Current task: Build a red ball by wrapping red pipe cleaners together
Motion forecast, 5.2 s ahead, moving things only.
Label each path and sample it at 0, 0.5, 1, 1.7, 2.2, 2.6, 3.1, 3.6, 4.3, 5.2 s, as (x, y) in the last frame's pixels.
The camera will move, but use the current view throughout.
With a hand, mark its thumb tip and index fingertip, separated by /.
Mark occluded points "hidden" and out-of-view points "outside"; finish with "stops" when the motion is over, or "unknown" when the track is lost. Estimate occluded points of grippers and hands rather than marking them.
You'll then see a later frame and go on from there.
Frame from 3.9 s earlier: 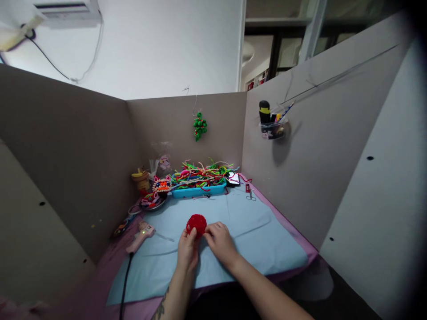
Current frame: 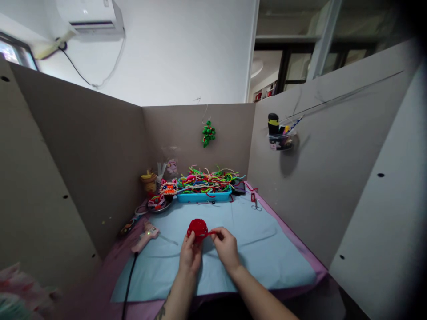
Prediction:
red pipe cleaner ball: (198, 230) (199, 232) (201, 231) (200, 233) (201, 233) (201, 232) (201, 233) (201, 232) (202, 233) (208, 234)
left hand: (195, 231)/(194, 226) (195, 233)/(195, 225) (196, 231)/(197, 226) (197, 232)/(196, 226) (198, 232)/(197, 225) (198, 231)/(197, 225) (198, 232)/(197, 226) (200, 232)/(198, 228) (201, 233)/(199, 228) (211, 238)/(208, 230)
right hand: (213, 235)/(210, 234) (210, 237)/(211, 236) (203, 242)/(203, 242) (209, 235)/(211, 237) (209, 239)/(208, 239) (211, 238)/(208, 239) (207, 243)/(204, 243) (210, 237)/(207, 239) (209, 238)/(206, 243) (213, 234)/(213, 227)

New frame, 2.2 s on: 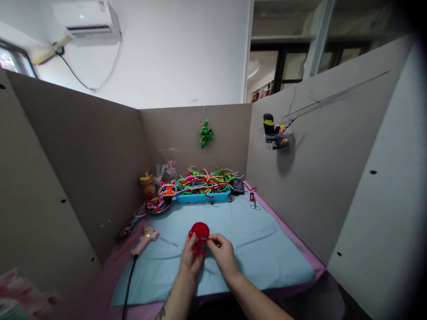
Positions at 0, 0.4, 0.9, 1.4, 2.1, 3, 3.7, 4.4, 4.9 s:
left hand: (197, 232)/(195, 226) (197, 232)/(196, 226) (197, 232)/(196, 227) (199, 233)/(197, 229) (200, 233)/(198, 229) (210, 238)/(207, 231) (203, 234)/(193, 229) (201, 233)/(192, 225) (210, 238)/(197, 223)
right hand: (208, 239)/(207, 239) (210, 238)/(207, 239) (206, 243)/(203, 244) (209, 238)/(206, 240) (208, 239)/(205, 243) (211, 234)/(211, 227) (212, 240)/(206, 238) (211, 240)/(205, 237) (211, 236)/(213, 239)

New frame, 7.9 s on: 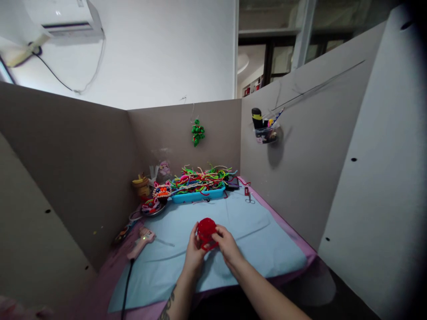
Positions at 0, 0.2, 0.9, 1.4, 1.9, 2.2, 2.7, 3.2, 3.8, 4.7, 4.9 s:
red pipe cleaner ball: (206, 230) (205, 233) (199, 234) (201, 236) (197, 234) (201, 237) (201, 237) (206, 237) (212, 234) stops
left hand: (211, 243)/(198, 222) (198, 234)/(198, 224) (197, 233)/(197, 227) (199, 234)/(199, 226) (194, 232)/(193, 227) (200, 235)/(198, 226) (197, 232)/(201, 228) (211, 242)/(210, 229) (209, 241)/(209, 232) stops
right hand: (211, 232)/(208, 233) (209, 237)/(209, 239) (207, 236)/(206, 235) (206, 236)/(207, 242) (206, 244)/(205, 242) (209, 229)/(209, 231) (207, 236)/(205, 236) (211, 234)/(209, 239) (210, 241)/(208, 239) (212, 243)/(209, 243) (212, 243)/(207, 243)

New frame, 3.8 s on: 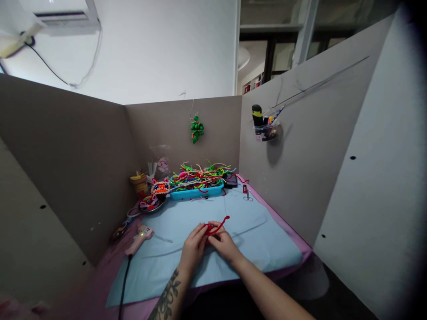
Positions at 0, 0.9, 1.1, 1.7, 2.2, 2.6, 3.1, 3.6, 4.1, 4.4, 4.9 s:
red pipe cleaner ball: (209, 231) (208, 231) (208, 231) (208, 228) (202, 233) (201, 234) (205, 236) (207, 230) stops
left hand: (207, 238)/(207, 229) (207, 238)/(207, 230) (207, 238)/(209, 231) (202, 234)/(199, 220) (209, 243)/(199, 218) (207, 240)/(199, 220) (211, 248)/(206, 225) (206, 236)/(199, 219) (206, 236)/(208, 224) (205, 237)/(208, 225) (206, 238)/(203, 221)
right hand: (208, 238)/(206, 236) (210, 239)/(206, 240) (209, 240)/(205, 240) (212, 233)/(211, 234) (210, 240)/(209, 243) (211, 242)/(209, 236) (211, 228)/(213, 227) (214, 223)/(211, 228) (209, 231)/(209, 234) (209, 231)/(209, 233) (213, 228)/(213, 231)

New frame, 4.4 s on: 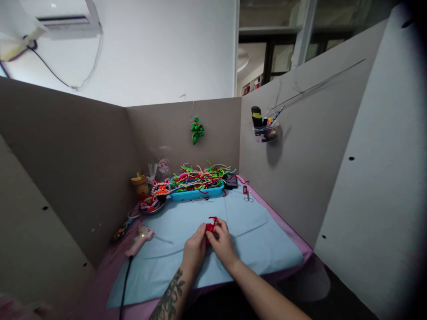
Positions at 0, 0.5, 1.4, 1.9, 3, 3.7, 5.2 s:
red pipe cleaner ball: (210, 230) (210, 231) (204, 235) stops
right hand: (210, 232)/(209, 234) (214, 228)/(214, 232) (219, 226)/(217, 218) (215, 229)/(215, 228) (212, 232)/(211, 229) (211, 235)/(209, 237) (216, 232)/(215, 227)

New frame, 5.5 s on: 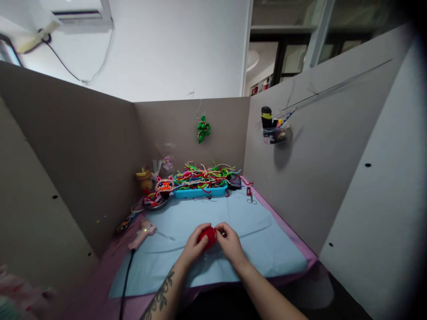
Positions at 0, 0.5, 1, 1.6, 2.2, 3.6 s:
right hand: (216, 231)/(215, 233) (209, 244)/(211, 233) (211, 240)/(212, 230) (210, 237)/(211, 241) (215, 229)/(215, 228) (214, 237)/(211, 237)

